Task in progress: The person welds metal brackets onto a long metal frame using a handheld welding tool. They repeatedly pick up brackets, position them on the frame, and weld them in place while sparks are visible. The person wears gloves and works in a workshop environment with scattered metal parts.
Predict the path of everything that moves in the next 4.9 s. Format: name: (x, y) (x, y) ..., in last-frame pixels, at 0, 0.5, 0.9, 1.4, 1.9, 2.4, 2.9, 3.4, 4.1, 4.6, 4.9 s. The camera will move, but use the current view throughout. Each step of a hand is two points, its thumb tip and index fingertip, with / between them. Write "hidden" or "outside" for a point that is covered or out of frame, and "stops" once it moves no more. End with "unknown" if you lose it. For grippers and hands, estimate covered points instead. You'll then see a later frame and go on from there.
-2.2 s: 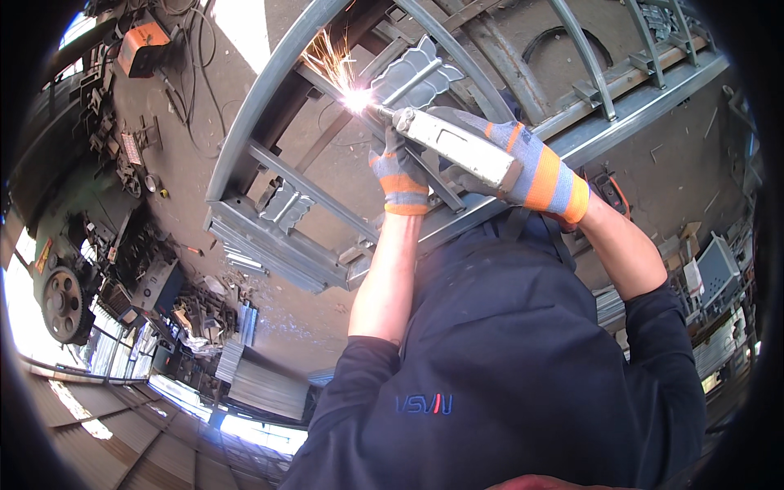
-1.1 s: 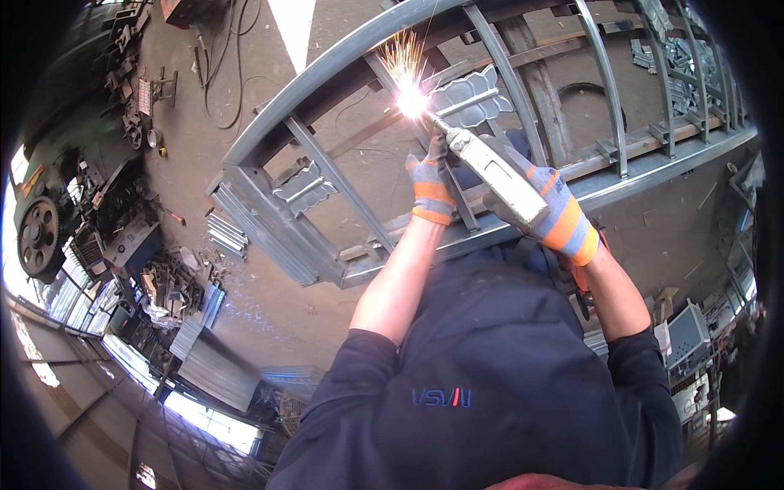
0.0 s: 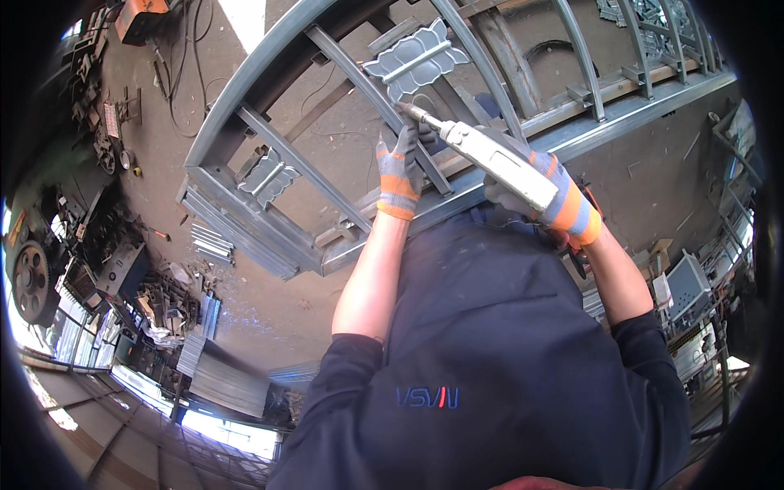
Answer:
white handheld welding gun: (492, 160) (487, 150) (486, 149) (484, 152) (485, 151) (492, 137) (460, 121) (456, 124) stops
left hand: (411, 121)/(409, 112) (414, 133)/(408, 126) (413, 133)/(402, 127) (418, 134)/(408, 127) (418, 137)/(407, 129) (419, 134)/(410, 128) (396, 123)/(411, 117) (405, 124)/(409, 120) (411, 120)/(408, 122) (410, 121)/(398, 129) (410, 119)/(409, 121)
right hand: (501, 196)/(483, 143) (493, 186)/(476, 138) (489, 189)/(473, 133) (489, 190)/(472, 138) (489, 187)/(473, 136) (492, 177)/(476, 121) (465, 155)/(448, 99) (459, 157)/(445, 103) stops

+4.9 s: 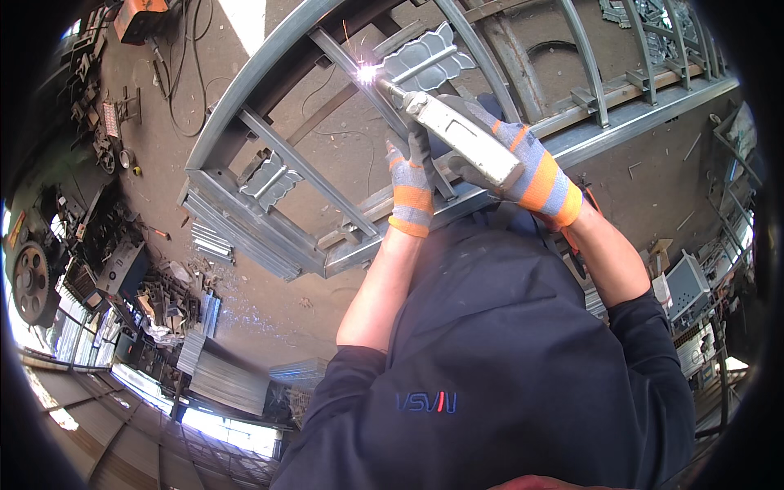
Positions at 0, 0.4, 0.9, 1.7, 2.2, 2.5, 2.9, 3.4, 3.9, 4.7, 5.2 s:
white handheld welding gun: (456, 134) (456, 134) (473, 139) (650, 198) (716, 183) (721, 182) (720, 155) (724, 139) (693, 111) (667, 85) (665, 87)
scalloped silver metal bracket: hidden hidden hidden hidden outside outside outside (600, 5) outside outside (595, 1)
left hand: (414, 123)/(412, 125) (414, 125)/(414, 122) (421, 131)/(399, 127) (589, 30)/(572, 12) outside outside (572, 3)/outside (583, 15)/(568, 10) (557, 14)/(561, 13) (579, 36)/(592, 34) (601, 44)/(598, 42)
right hand: (463, 167)/(449, 105) (464, 168)/(452, 112) (483, 175)/(471, 123) (631, 233)/(646, 187) (706, 202)/(717, 173) (711, 197)/(725, 167) (709, 176)/(717, 137) (717, 157)/(721, 118) (691, 140)/(691, 91) (677, 112)/(663, 71) (675, 113)/(662, 73)

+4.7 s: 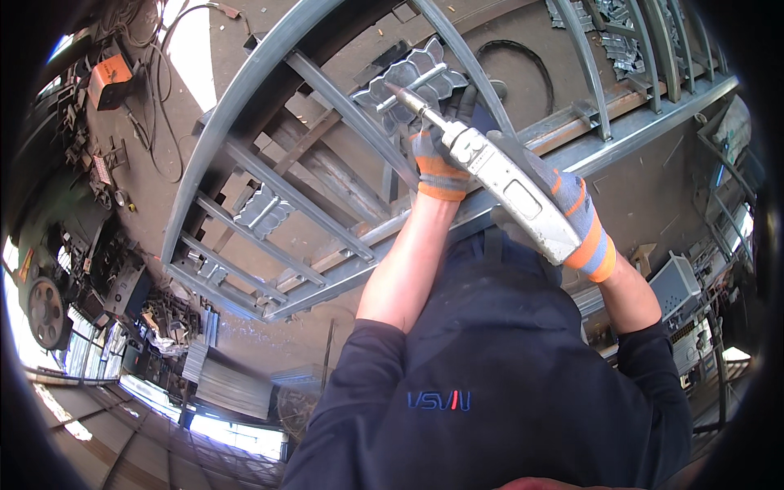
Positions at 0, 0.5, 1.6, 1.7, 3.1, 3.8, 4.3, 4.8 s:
white handheld welding gun: (503, 186) (504, 186) (460, 170) (459, 170) (454, 170) (458, 160) (454, 162) (513, 193)
left hand: (428, 117)/(449, 106) (455, 120)/(464, 109) (430, 124)/(448, 108) (431, 124)/(448, 108) (436, 123)/(456, 104) (428, 119)/(448, 98) (431, 128)/(453, 101) (429, 95)/(445, 77)
right hand: (513, 221)/(501, 166) (512, 221)/(503, 165) (482, 204)/(461, 146) (480, 201)/(457, 141) (478, 203)/(458, 154) (472, 193)/(452, 140) (478, 195)/(457, 145) (517, 232)/(505, 195)

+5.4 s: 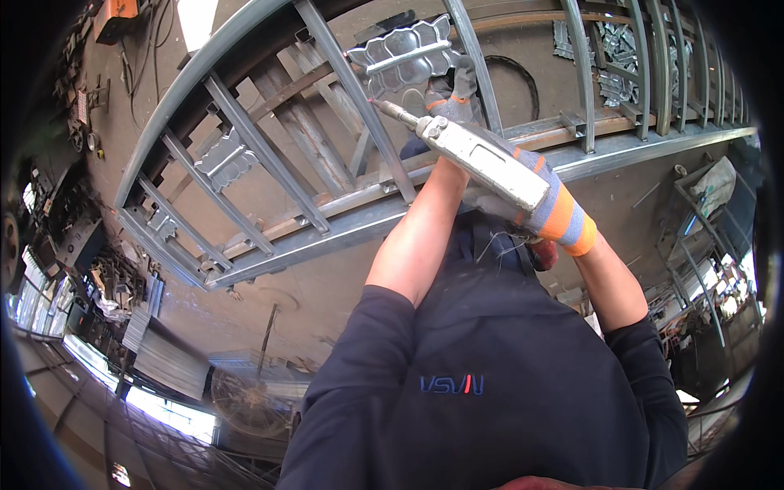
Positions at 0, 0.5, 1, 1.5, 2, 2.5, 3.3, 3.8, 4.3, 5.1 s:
white handheld welding gun: (479, 158) (479, 159) (477, 159) (475, 161) (476, 164) (476, 165) (543, 162) (486, 128) (481, 120) (480, 121)
left hand: (431, 83)/(447, 70) (431, 84)/(445, 73) (435, 82)/(449, 73) (438, 79)/(449, 72) (440, 76)/(451, 71) (441, 67)/(450, 65) (440, 59)/(445, 62) (460, 60)/(465, 60) (467, 66)/(471, 67) (462, 68)/(467, 70)
right hand: (481, 204)/(469, 147) (485, 208)/(469, 158) (476, 205)/(466, 156) (476, 201)/(469, 149) (473, 204)/(465, 143) (478, 204)/(467, 150) (535, 194)/(540, 140) (476, 167)/(489, 146) (469, 152)/(487, 117) (471, 162)/(490, 125)

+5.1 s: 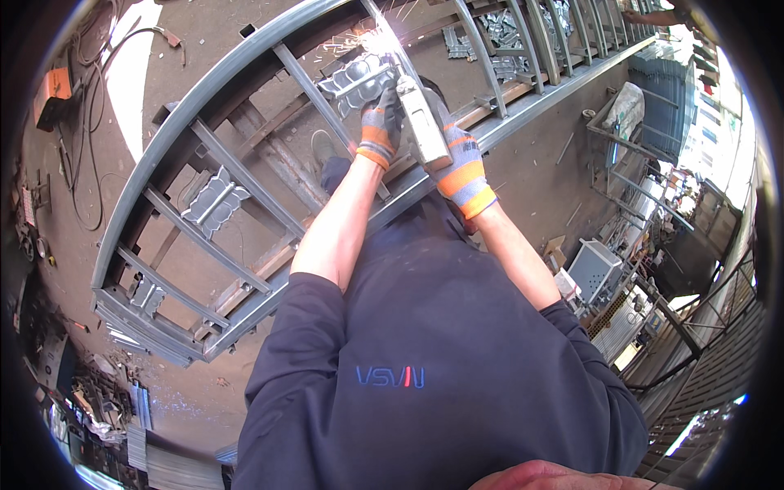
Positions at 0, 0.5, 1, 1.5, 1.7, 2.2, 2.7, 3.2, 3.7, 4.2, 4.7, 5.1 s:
white handheld welding gun: (421, 118) (422, 118) (421, 118) (452, 145) (464, 164) (468, 169) (436, 147) stops
left hand: (395, 85)/(398, 86) (387, 87)/(396, 82) (391, 84)/(396, 82) (393, 83)/(391, 77) (398, 75)/(393, 70) (402, 70)/(400, 65) (404, 112)/(413, 113) (412, 157)/(422, 124) (413, 142)/(424, 126) (414, 139)/(420, 133) (410, 137)/(422, 127) (406, 126)/(420, 125)
right hand: (424, 149)/(430, 118) (419, 150)/(428, 114) (417, 149)/(429, 118) (444, 173)/(453, 134) (452, 190)/(463, 149) (456, 191)/(471, 146) (436, 176)/(443, 165) (431, 173)/(436, 160) stops

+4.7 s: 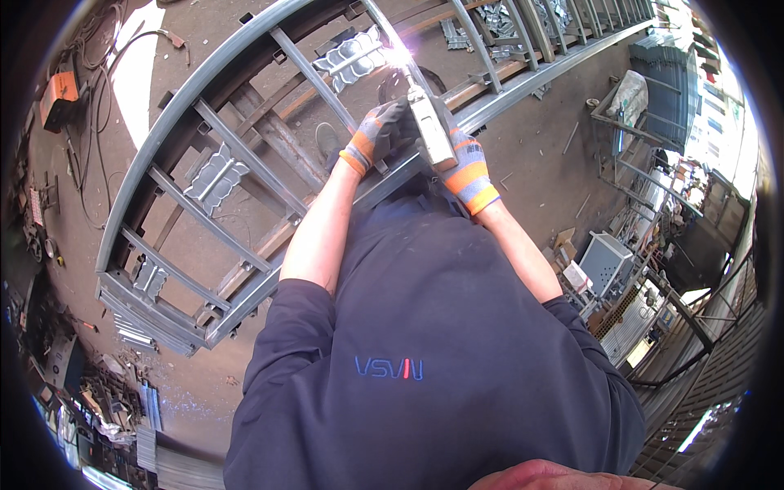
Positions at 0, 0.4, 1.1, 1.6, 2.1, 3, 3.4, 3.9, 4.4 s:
white handheld welding gun: (428, 122) (428, 123) (525, 149) (552, 134) (578, 111) (540, 59) (527, 57) (523, 46) (519, 42)
scalloped silver metal bracket: hidden hidden hidden outside outside (462, 24) (460, 12) stops
left hand: (404, 110)/(417, 102) (400, 101)/(415, 101) (417, 101)/(424, 106) outside outside (471, 26)/(472, 26) (457, 16)/(473, 15) (475, 14)/(474, 13) (467, 12)/(480, 15)
right hand: (427, 151)/(435, 138) (426, 151)/(435, 135) (505, 169)/(515, 149) (546, 144)/(555, 117) (573, 127)/(581, 99) (541, 75)/(541, 47) (529, 77)/(527, 60) (524, 62)/(523, 44) (518, 62)/(524, 36)

